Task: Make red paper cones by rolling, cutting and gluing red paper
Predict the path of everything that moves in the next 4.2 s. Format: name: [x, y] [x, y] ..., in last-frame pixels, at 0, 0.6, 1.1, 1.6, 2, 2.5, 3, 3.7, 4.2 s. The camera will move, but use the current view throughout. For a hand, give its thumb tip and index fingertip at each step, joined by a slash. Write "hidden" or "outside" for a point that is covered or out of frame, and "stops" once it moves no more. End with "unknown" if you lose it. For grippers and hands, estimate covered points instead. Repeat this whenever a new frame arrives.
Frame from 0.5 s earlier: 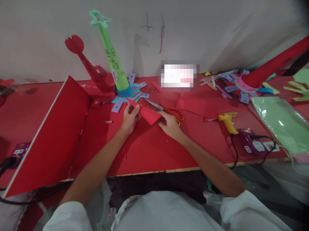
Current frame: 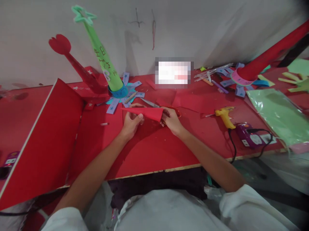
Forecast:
red paper cone: [146, 114] [138, 110] [140, 112] [147, 110] [155, 106] [148, 127] [142, 124] stops
scissors with yellow and red handles: [158, 107] [158, 107] [158, 107] [158, 107] [158, 107] [158, 107] [158, 107] [159, 107] [162, 111]
left hand: [142, 114]/[140, 109] [144, 113]/[141, 110] [147, 115]/[143, 109] [148, 118]/[145, 107] [129, 103]/[132, 104] [157, 125]/[155, 110] [149, 113]/[146, 114] [149, 118]/[146, 120] [145, 115]/[147, 117]
right hand: [156, 111]/[157, 115] [159, 109]/[158, 112] [151, 118]/[153, 102] [157, 111]/[159, 107] [167, 101]/[165, 99] [154, 114]/[153, 108] [166, 114]/[166, 111] [167, 115]/[168, 112] [166, 118]/[170, 115]

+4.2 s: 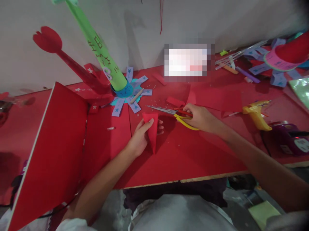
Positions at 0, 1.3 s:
red paper cone: [152, 130] [145, 129]
left hand: [155, 119]/[156, 120] [153, 119]/[146, 118]

